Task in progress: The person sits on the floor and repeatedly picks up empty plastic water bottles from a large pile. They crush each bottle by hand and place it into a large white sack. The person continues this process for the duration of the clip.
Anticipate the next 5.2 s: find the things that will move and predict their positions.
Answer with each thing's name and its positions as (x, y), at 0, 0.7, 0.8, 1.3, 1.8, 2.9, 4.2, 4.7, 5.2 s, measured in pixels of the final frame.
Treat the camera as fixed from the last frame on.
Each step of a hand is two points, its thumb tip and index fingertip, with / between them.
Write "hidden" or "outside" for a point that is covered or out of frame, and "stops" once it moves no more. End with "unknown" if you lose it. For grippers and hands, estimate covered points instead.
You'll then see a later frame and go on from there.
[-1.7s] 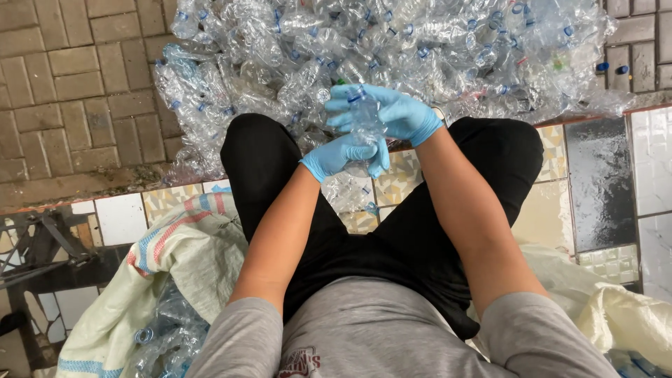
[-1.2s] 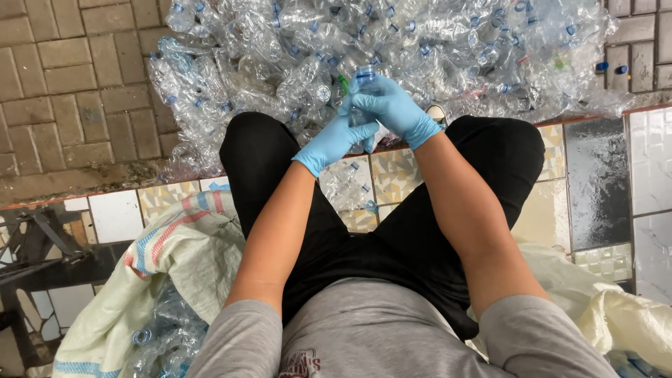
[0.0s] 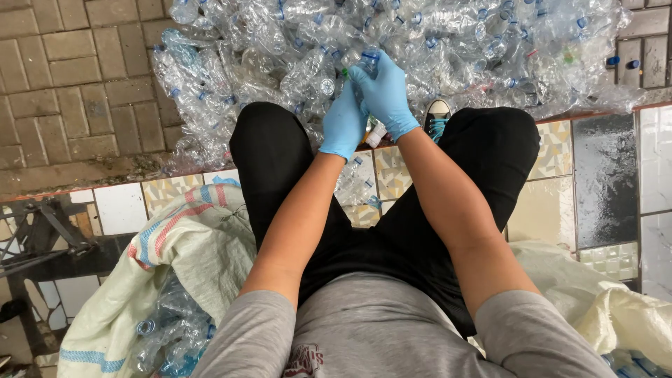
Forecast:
clear plastic bottle with blue neck ring: (364, 86) (359, 59) (345, 41) (284, 10) (116, 118) outside hidden hidden hidden
white woven sack with red and blue stripes: (163, 279) (163, 279) (163, 279) (163, 279) (163, 279) (163, 279) hidden (185, 283) (168, 290)
left hand: (364, 96)/(361, 84) (371, 89)/(359, 78) (358, 73)/(339, 59) (300, 42)/(274, 12) (160, 163)/(121, 140) outside unknown
right hand: (350, 66)/(360, 64) (367, 52)/(381, 21) (378, 46)/(382, 16) (373, 51)/(360, 39) (359, 62)/(348, 59) (361, 85)/(356, 92) (135, 261)/(103, 241) (168, 203)/(154, 205) (124, 206)/(101, 214)

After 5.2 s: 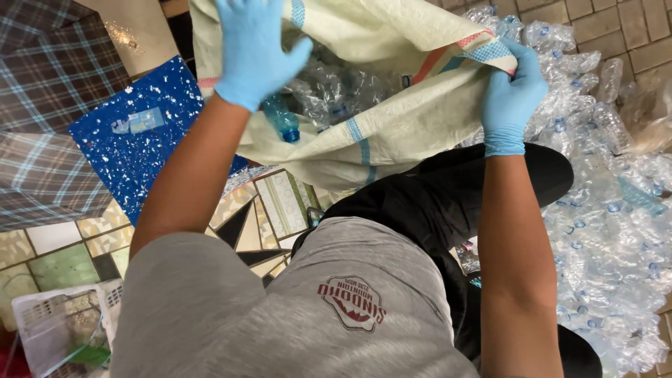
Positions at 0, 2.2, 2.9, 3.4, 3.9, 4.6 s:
white woven sack with red and blue stripes: (352, 89) (392, 90) stops
clear plastic bottle with blue neck ring: hidden hidden hidden (585, 230) (555, 286) (516, 240)
right hand: (504, 66)/(498, 46) (546, 242)/(547, 239) (489, 232)/(490, 241) (568, 228)/(609, 232) (589, 301)/(589, 246) (529, 228)/(541, 232)

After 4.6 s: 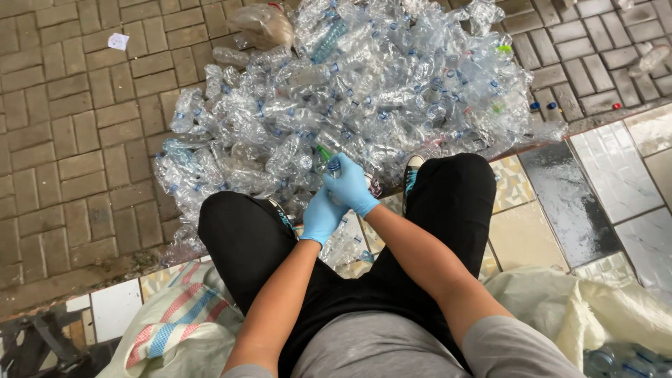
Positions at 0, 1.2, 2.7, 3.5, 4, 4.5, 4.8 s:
clear plastic bottle with blue neck ring: (334, 189) (335, 183) (336, 210) (330, 204) stops
left hand: (350, 205)/(340, 193) (360, 196)/(339, 176) (346, 225)/(355, 217) (343, 211)/(344, 213) (340, 220)/(351, 217) (341, 218)/(350, 215) (342, 215)/(350, 212)
right hand: (321, 179)/(327, 166) (322, 171)/(322, 159) (317, 199)/(313, 191) (311, 194)/(309, 183) (325, 190)/(307, 181) (330, 193)/(323, 185) (324, 194)/(317, 184)

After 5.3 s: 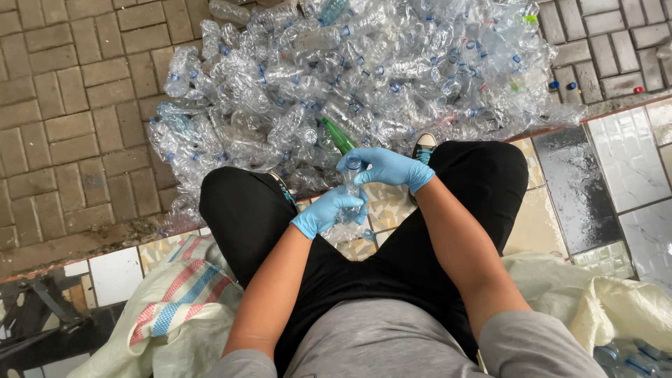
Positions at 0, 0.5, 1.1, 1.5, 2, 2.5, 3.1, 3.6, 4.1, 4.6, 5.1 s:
clear plastic bottle with blue neck ring: (351, 192) (350, 192) (343, 178) (333, 166) (333, 159) (329, 156) outside outside hidden hidden hidden
left hand: (361, 206)/(366, 197) (364, 195)/(366, 187) (352, 183)/(351, 178) (338, 168)/(340, 169) (341, 163)/(335, 160) (334, 165)/(320, 155) outside outside outside/(86, 376) (289, 154)/(285, 138) (303, 86)/(301, 80)
right hand: (350, 184)/(340, 169) (346, 186)/(340, 169) (336, 177)/(338, 160) (328, 163)/(334, 151) (326, 156)/(333, 142) (328, 153)/(335, 133) (137, 363)/(104, 350) outside (139, 321)/(106, 306) (339, 127)/(333, 115) (358, 154)/(360, 151)

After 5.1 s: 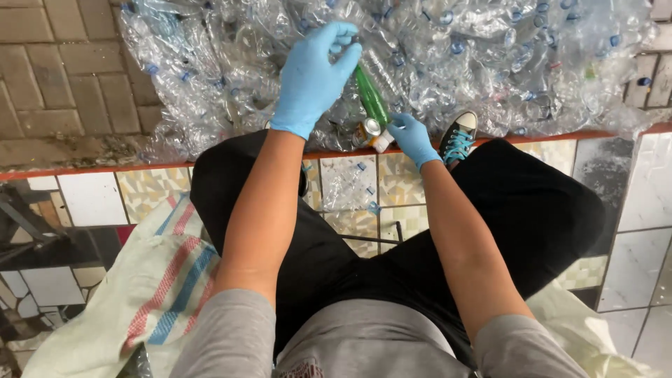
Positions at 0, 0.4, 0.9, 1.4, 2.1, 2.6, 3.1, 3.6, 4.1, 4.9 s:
clear plastic bottle with blue neck ring: hidden hidden (362, 60) (385, 95) (407, 214) (389, 174) (395, 173) (410, 165) (406, 172) (378, 175)
left hand: (358, 45)/(356, 31) (338, 24)/(331, 3) (348, 36)/outside (398, 62)/(404, 45) (381, 245)/(422, 227) (386, 203)/(384, 186) (399, 210)/(394, 192) (402, 219)/(397, 192) (392, 203)/(398, 197) (397, 184)/(378, 139)
right hand: (390, 123)/(391, 116) (335, 101)/(342, 88) (350, 78)/(360, 65) (391, 101)/(404, 72) (451, 190)/(391, 145) (398, 153)/(400, 122) (391, 175)/(402, 131) (414, 164)/(416, 127) (416, 166)/(417, 129) (372, 196)/(368, 186)

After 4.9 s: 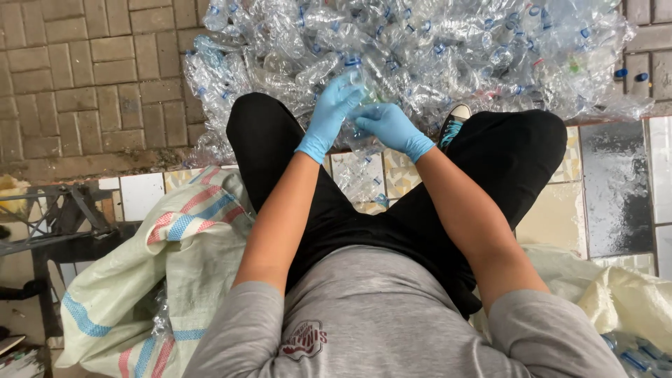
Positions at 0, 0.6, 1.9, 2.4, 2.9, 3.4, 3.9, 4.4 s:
clear plastic bottle with blue neck ring: (355, 100) (360, 137) (378, 106) (379, 116) (373, 113) (376, 130) (380, 112) (378, 108)
left hand: (365, 92)/(353, 72) (372, 124)/(364, 113) (375, 126)/(376, 122) (367, 137)/(384, 120) (385, 137)/(370, 138) (373, 146)/(391, 155) (383, 135)/(384, 115) (376, 128)/(371, 111)
right hand: (353, 123)/(350, 117) (360, 130)/(367, 102) (388, 92)/(386, 80) (385, 88)/(384, 90) (357, 98)/(367, 92) (390, 101)/(368, 96) (380, 86)/(381, 86) (374, 85)/(381, 85)

